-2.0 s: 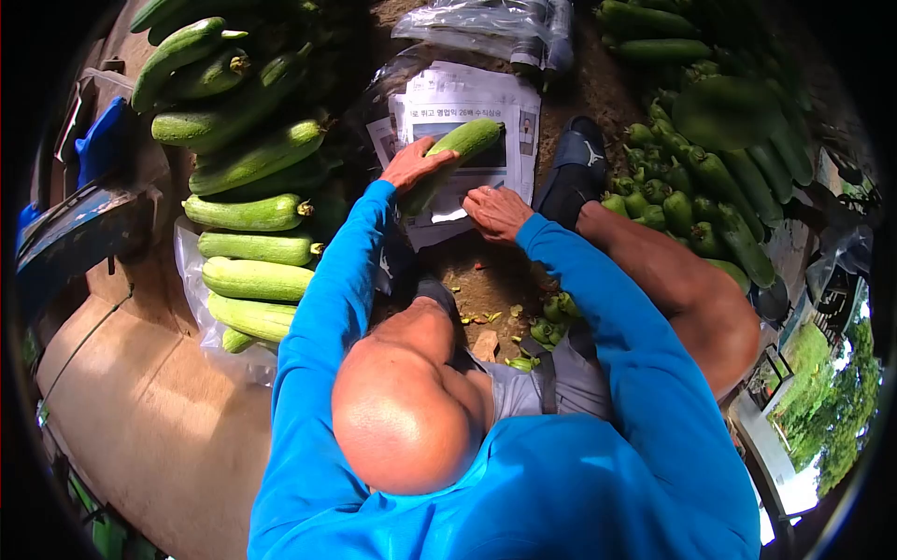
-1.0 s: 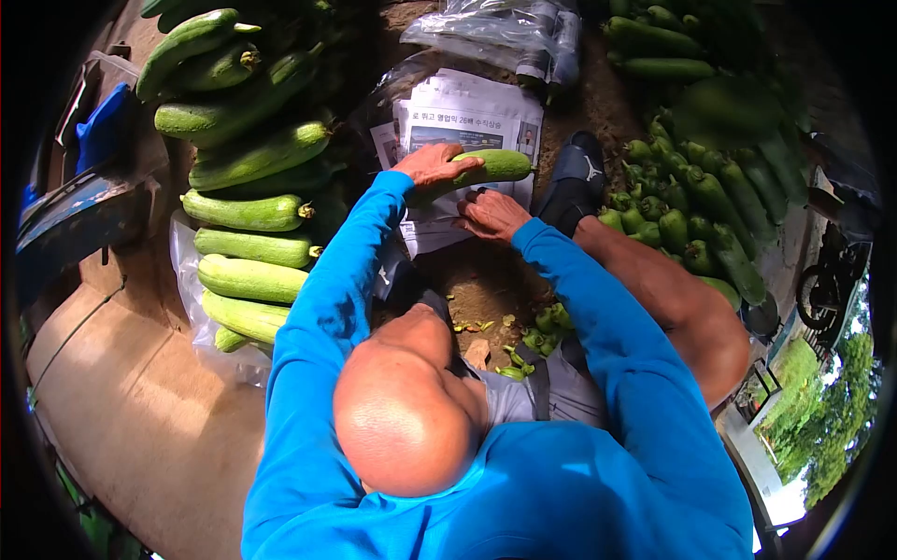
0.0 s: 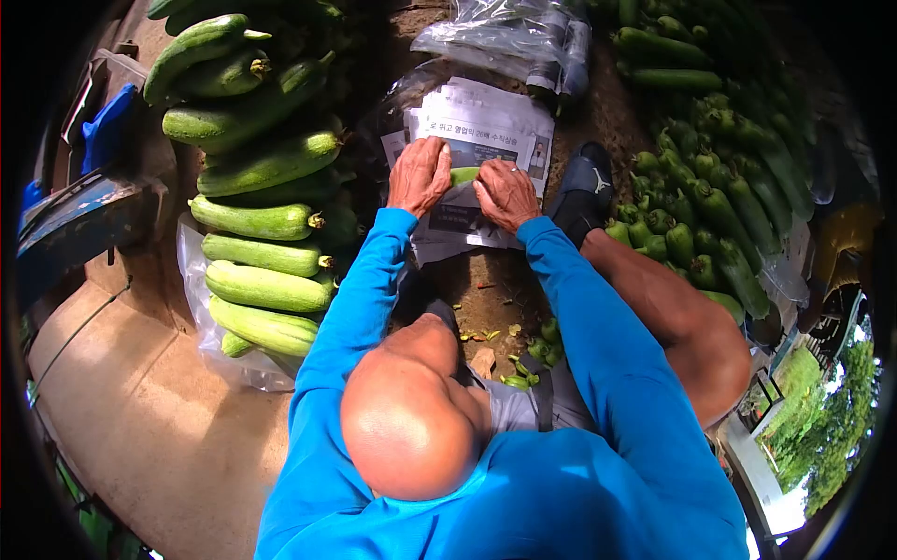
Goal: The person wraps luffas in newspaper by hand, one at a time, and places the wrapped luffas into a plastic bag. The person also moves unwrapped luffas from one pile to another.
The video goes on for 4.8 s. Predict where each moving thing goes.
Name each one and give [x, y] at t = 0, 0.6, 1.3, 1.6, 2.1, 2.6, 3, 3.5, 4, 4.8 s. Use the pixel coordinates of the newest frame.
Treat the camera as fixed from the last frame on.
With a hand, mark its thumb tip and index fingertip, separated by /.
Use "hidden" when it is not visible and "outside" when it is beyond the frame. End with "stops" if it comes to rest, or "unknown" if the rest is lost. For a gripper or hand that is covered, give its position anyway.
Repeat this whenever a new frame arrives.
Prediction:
green luffa: [461, 178] [460, 173] [475, 139] [477, 129] [480, 119] [522, 96] [493, 104] [496, 78] [520, 34] [503, 47]
newspaper sheet with dark chart: [476, 154] [470, 154] [478, 128] [482, 122] [484, 115] [542, 112] [503, 98] [501, 67] [522, 29] [503, 43]
clear plastic bag: [505, 45] [505, 45] [505, 45] [505, 45] [505, 45] [505, 45] [500, 33] [501, 31] [507, 26] [499, 32]
left hand: [451, 150]/[447, 147] [447, 207]/[454, 154] [470, 186]/[471, 124] [460, 171]/[470, 116] [473, 139]/[483, 91] [494, 131]/[521, 67] [474, 138]/[468, 83] [509, 68]/[483, 69] [522, 69]/[513, 62] [130, 267]/[129, 252]
right hand: [476, 183]/[481, 176] [480, 145]/[484, 138] [475, 135]/[484, 126] [484, 116]/[490, 108] [488, 144]/[494, 103] [528, 77]/[516, 120] [525, 73]/[530, 55] [538, 48]/[541, 31] [530, 55]/[542, 36] [499, 156]/[493, 123]

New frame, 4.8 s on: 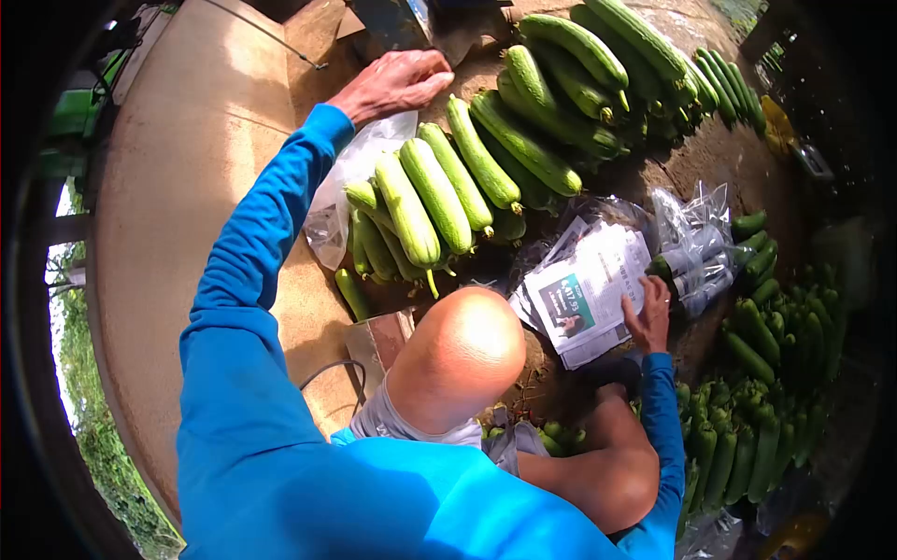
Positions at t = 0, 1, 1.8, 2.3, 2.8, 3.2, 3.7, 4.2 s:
long green luffa: hidden hidden hidden [675, 29] [679, 36] [720, 87] [593, 279] [612, 240]
newspaper sheet with teal picture: [582, 291] [582, 291] [582, 291] [582, 291] [582, 291] [582, 291] [582, 291] [601, 297]
left hand: [448, 76]/[445, 68] [401, 132]/[401, 128] [315, 193]/[329, 193] [312, 195]/[322, 198] [309, 192]/[320, 196] [374, 116]/[378, 111] [587, 286]/[586, 268] [621, 249]/[605, 241]
right hand: [628, 297]/[644, 277] [556, 198]/[567, 161] [664, 74]/[673, 70] [685, 42]/[692, 49] [705, 40]/[699, 45] [767, 126]/[741, 120] [659, 281]/[628, 285] [564, 315]/[588, 292]

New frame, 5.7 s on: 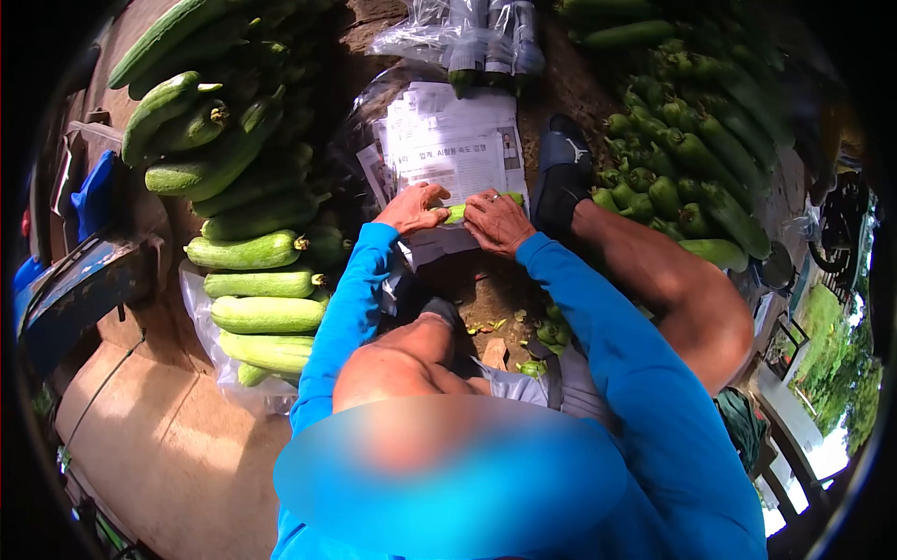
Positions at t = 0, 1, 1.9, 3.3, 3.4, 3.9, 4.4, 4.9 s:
clear plastic bag: [462, 35] [462, 35] [462, 35] [456, 23] [458, 15] [454, 28] stops
long green luffa: [460, 213] [450, 184] [437, 131] [418, 84] [427, 70] [432, 37] stops
newspaper sheet with teal picture: [451, 175] [449, 153] [434, 121] [424, 68] [430, 62] [432, 25] [434, 26] [430, 32]
newspaper sheet with group photo: hidden [474, 212] [474, 212] [474, 212] [474, 212] [474, 212] [474, 212] [489, 178]
left hand: [447, 210]/[442, 194] [450, 196]/[439, 164] [435, 168]/[430, 123] [423, 72]/[433, 63] [429, 55]/[434, 47] [440, 52]/[430, 46] [436, 54]/[412, 61] [83, 345]/[94, 313]
right hand: [467, 221]/[471, 213] [455, 170]/[462, 157] [452, 148]/[448, 109] [456, 26]/[453, 7] [457, 25]/[455, 5] [461, 60]/[464, 27] [455, 78]/[457, 36] [497, 239]/[469, 198]

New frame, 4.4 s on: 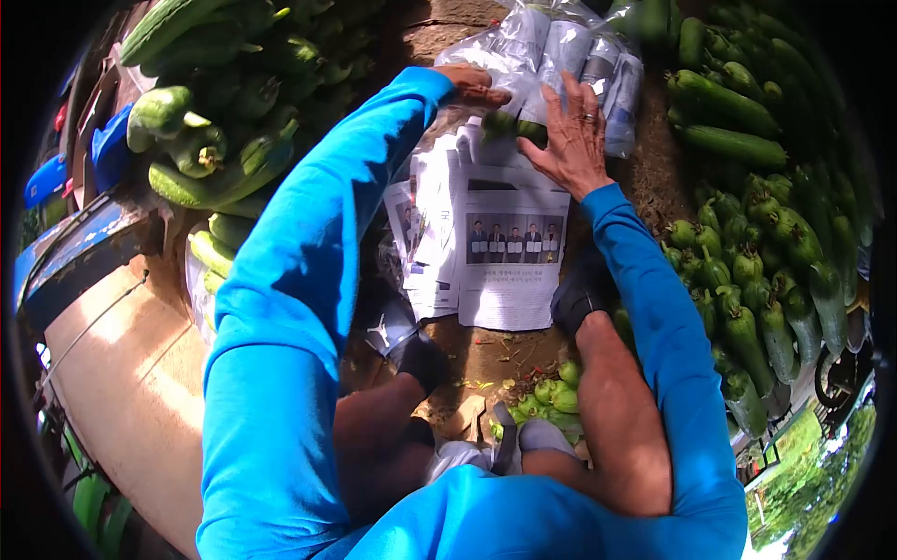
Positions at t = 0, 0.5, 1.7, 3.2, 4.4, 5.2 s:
pale green luffa: [262, 333] [262, 333] [269, 334] [494, 260] [485, 260] [496, 214]
newspaper sheet with group photo: [513, 255] [504, 258] [495, 251] [497, 234] [498, 241] [506, 196]
left hand: [509, 100]/[480, 94] [79, 370]/[88, 336] [236, 353]/[225, 309] [487, 290]/[476, 247] [463, 301]/[479, 272] [486, 229]/[485, 190]
right hand: [523, 136]/[542, 85] [509, 322]/[495, 269] [483, 306]/[485, 285] [491, 312]/[494, 288] [496, 264]/[507, 257] [502, 220]/[513, 208]

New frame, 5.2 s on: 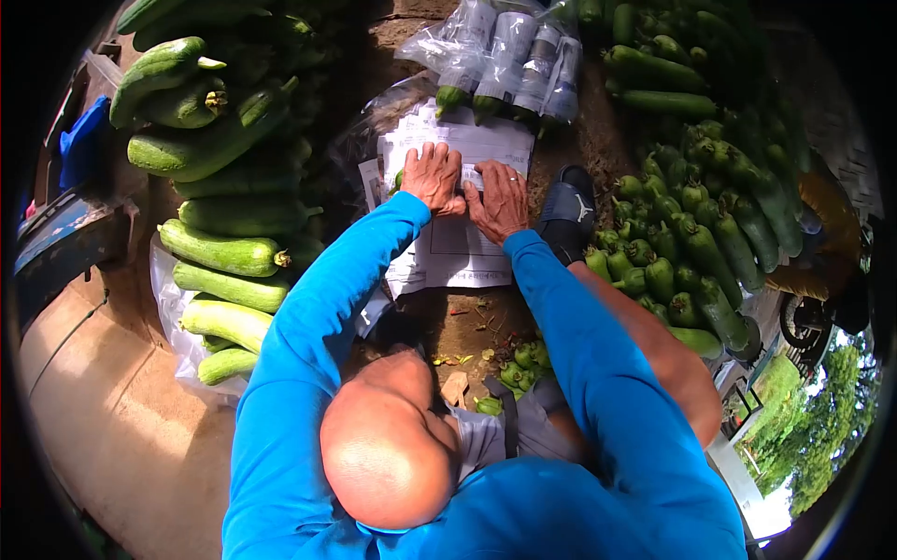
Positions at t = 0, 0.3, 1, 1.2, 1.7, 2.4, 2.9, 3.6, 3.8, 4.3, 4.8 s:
clear plastic bag: [498, 53] [498, 53] [498, 53] [498, 53] [498, 53] [500, 37] [500, 36] [490, 40] [490, 37] stops
pale green luffa: [460, 182] [456, 170] [461, 152] [480, 164] [460, 132] [436, 66] [429, 55] [425, 39] [427, 35] [428, 25] [428, 27]
newspaper sheet with group photo: [469, 161] [457, 154] [464, 161] [488, 172] [462, 120] [453, 47] [441, 35] [436, 18] [440, 13] stops
left hand: [453, 194]/[449, 159] [449, 200]/[458, 146] [435, 184]/[455, 123] [447, 187]/[471, 115] [423, 179]/[425, 115] [429, 65]/[425, 69] [448, 36]/[438, 39] [430, 32]/[407, 42] [437, 31]/[413, 39] [432, 32]/[407, 43] [418, 48]/[407, 48]
right hand: [470, 180]/[478, 169] [468, 152]/[478, 153] [468, 159]/[475, 129] [474, 139]/[458, 164] [475, 85]/[464, 102] [491, 16]/outside [459, 26]/[467, 9] [440, 77]/[458, 48] [439, 69]/[452, 44] [439, 59]/[454, 49] [417, 45]/[433, 40]

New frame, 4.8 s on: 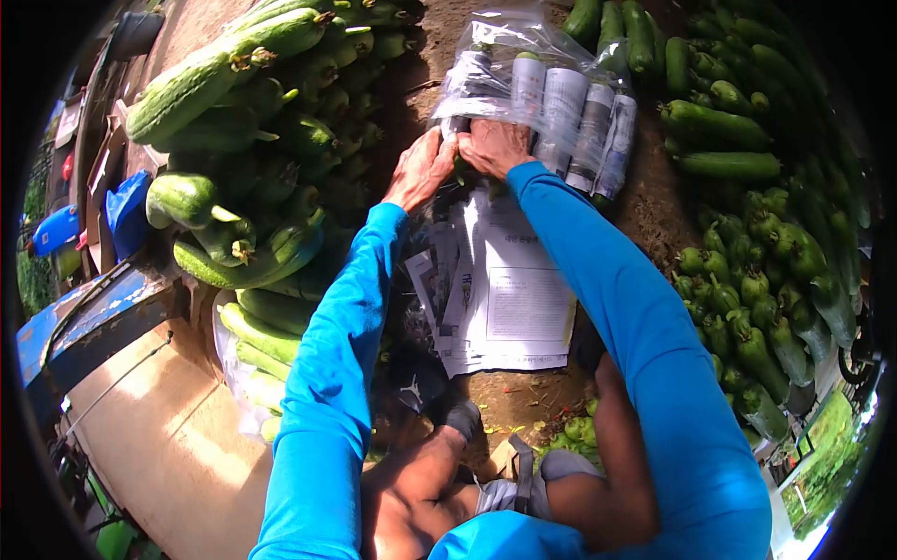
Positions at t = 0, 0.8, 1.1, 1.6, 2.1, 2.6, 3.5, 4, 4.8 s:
clear plastic bag: [533, 98] [527, 125] stops
pale green luffa: [465, 105] [479, 86] [476, 87] [476, 119] stops
newspaper sheet with group photo: [467, 91] [470, 77] [464, 82] [479, 106] stops
pale luffa with long stem: [276, 410] [276, 410] [276, 410] [281, 428] [309, 413] [357, 431] [533, 315] [469, 304] [470, 305]
newspaper sheet with boxed text: [521, 287] [521, 287] [521, 287] [518, 283] [538, 269] [528, 271] [524, 262] [483, 267] [478, 266]
left hand: [456, 134]/[447, 128] [150, 399]/[161, 375] [232, 432]/[230, 425] [226, 393]/[217, 373] [282, 417]/[264, 382] [324, 457]/[305, 423] [504, 334]/[491, 301] [460, 338]/[433, 319] [441, 335]/[439, 322]
right hand: [456, 125]/[475, 114] [471, 124]/[471, 107] [480, 129]/[484, 120] [453, 306]/[450, 284] [495, 371]/[496, 333] [492, 372]/[503, 353] [507, 367]/[510, 362] [492, 360]/[490, 353] [478, 301]/[475, 290]

